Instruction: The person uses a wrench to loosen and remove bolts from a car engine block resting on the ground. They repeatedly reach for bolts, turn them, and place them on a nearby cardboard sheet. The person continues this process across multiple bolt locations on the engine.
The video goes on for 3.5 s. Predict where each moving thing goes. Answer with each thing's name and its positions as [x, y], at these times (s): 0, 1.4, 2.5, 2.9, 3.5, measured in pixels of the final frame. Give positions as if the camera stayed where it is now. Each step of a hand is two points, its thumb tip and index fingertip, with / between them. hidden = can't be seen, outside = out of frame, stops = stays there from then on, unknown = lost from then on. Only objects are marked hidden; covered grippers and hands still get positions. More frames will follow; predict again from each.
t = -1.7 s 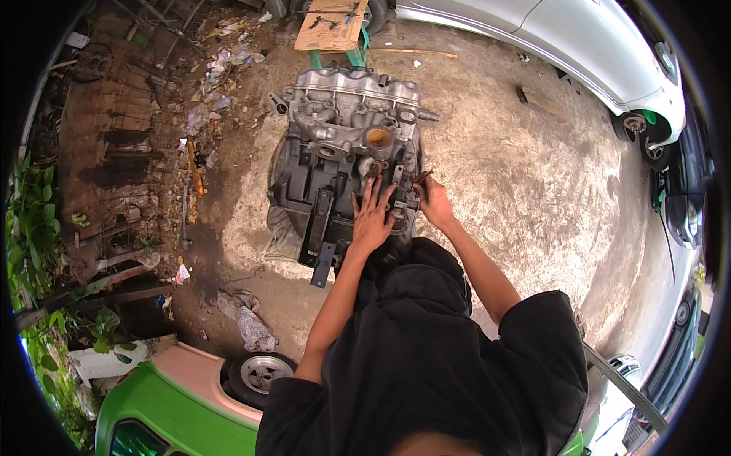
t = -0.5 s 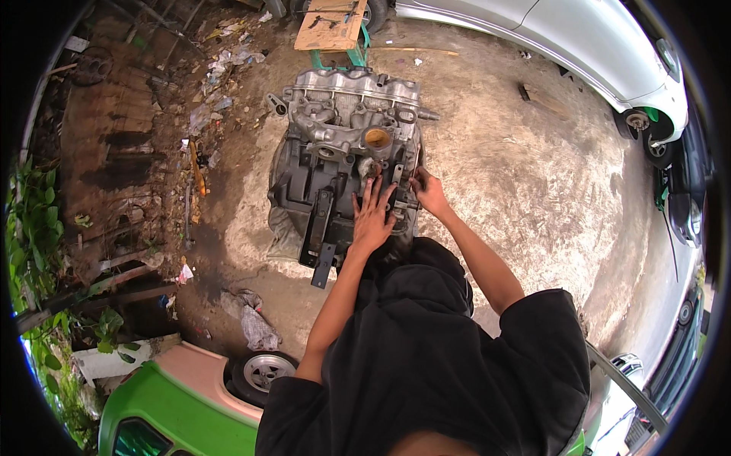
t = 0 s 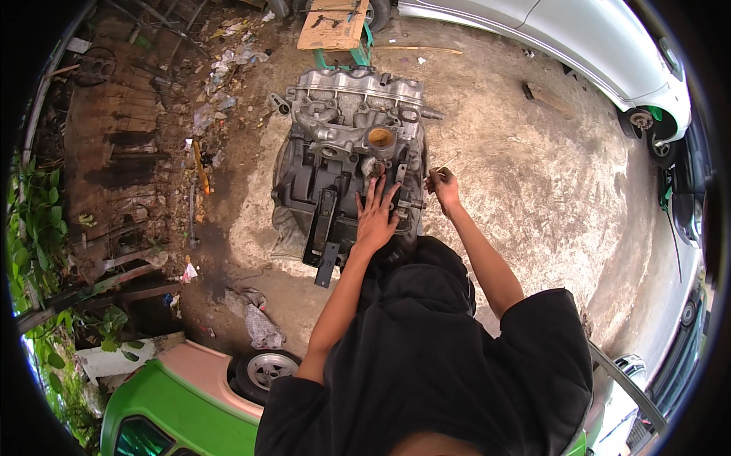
small metal wrench: [435, 176] [418, 180] [427, 180] [421, 178] [405, 175]
right hand: [430, 172]/[429, 175] [415, 188]/[416, 173] [420, 187]/[421, 183] [415, 186]/[417, 174] [411, 188]/[413, 182]

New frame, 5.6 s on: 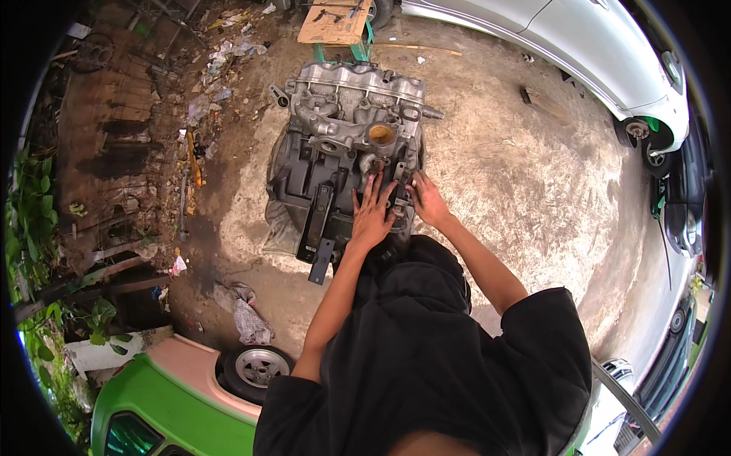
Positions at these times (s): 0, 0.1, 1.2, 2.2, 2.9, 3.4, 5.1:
small metal wrench: [411, 185] [411, 184] [425, 184] [418, 173] [423, 192] [440, 171] [413, 185]
right hand: [408, 190]/[412, 174] [410, 187]/[414, 171] [424, 185]/[421, 185] [414, 177]/[416, 173] [421, 177]/[416, 181] [434, 171]/[432, 173] [412, 196]/[412, 185]

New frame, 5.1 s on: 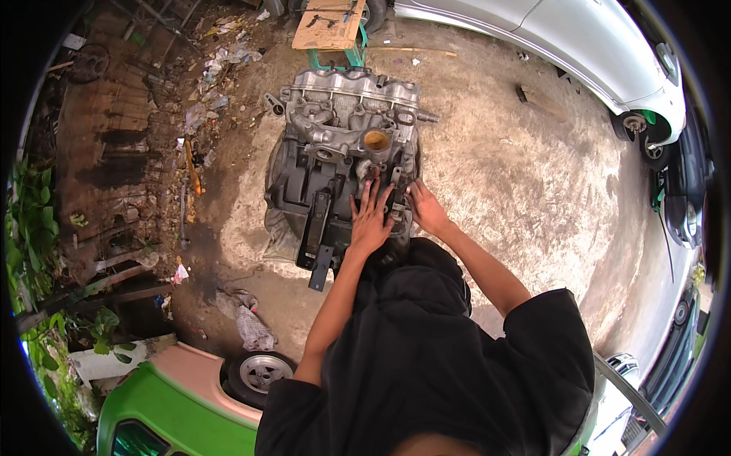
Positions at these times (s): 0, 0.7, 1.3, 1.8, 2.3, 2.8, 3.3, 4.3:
right hand: [410, 199]/[409, 189] [422, 181]/[416, 183] [415, 193]/[415, 189] [411, 197]/[413, 188] [409, 193]/[412, 178] [408, 202]/[411, 187] [415, 185]/[411, 187] [414, 201]/[415, 192]

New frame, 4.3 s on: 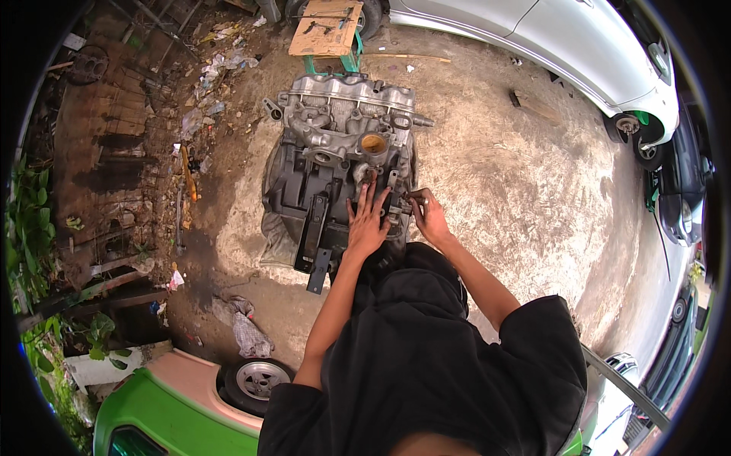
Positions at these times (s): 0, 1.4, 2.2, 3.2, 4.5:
small metal wrench: [417, 195] [413, 181] [429, 182] [414, 191] [426, 176]
right hand: [410, 204]/[411, 196] [409, 177]/[410, 180] [421, 186]/[423, 182] [410, 210]/[409, 188] [423, 176]/[423, 174]

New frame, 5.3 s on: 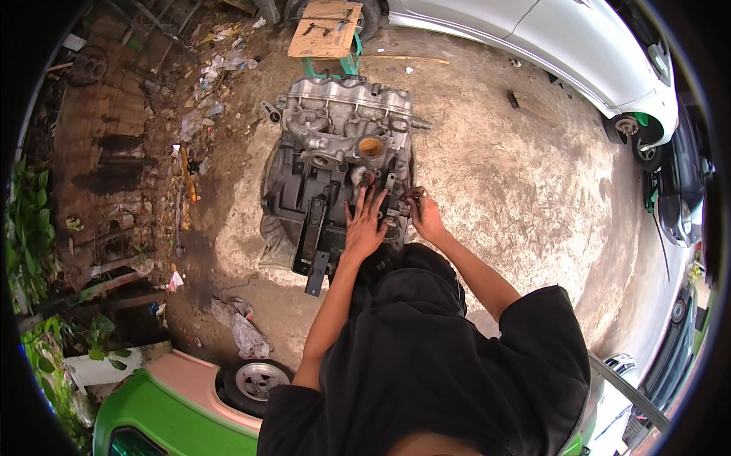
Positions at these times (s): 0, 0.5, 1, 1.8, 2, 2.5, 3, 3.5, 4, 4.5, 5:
small metal wrench: [415, 194] [408, 194] [408, 186] [432, 179] [424, 189] [411, 195] [419, 197] [411, 193] [409, 190] [403, 199] [410, 198]
right hand: [407, 204]/[408, 196] [410, 201]/[406, 194] [405, 202]/[404, 184] [428, 177]/[423, 180] [418, 192]/[418, 191] [407, 199]/[407, 197] [415, 201]/[413, 200] [408, 198]/[407, 198] [407, 198]/[405, 194] [402, 205]/[397, 191] [407, 188]/[403, 189]

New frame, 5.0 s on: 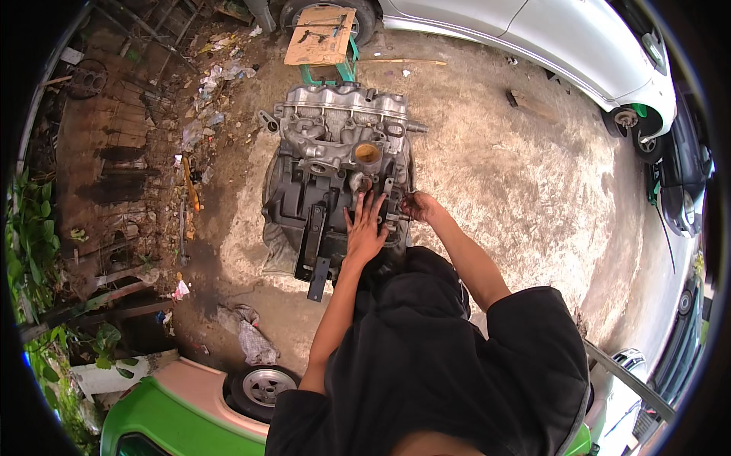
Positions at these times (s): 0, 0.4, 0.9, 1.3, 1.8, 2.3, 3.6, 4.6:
right hand: [407, 192]/[403, 193] [410, 196]/[409, 196] [408, 220]/[401, 202] [408, 209]/[402, 196] [407, 187]/[405, 192] [413, 199]/[411, 198] [413, 206]/[406, 201] [408, 213]/[397, 193]

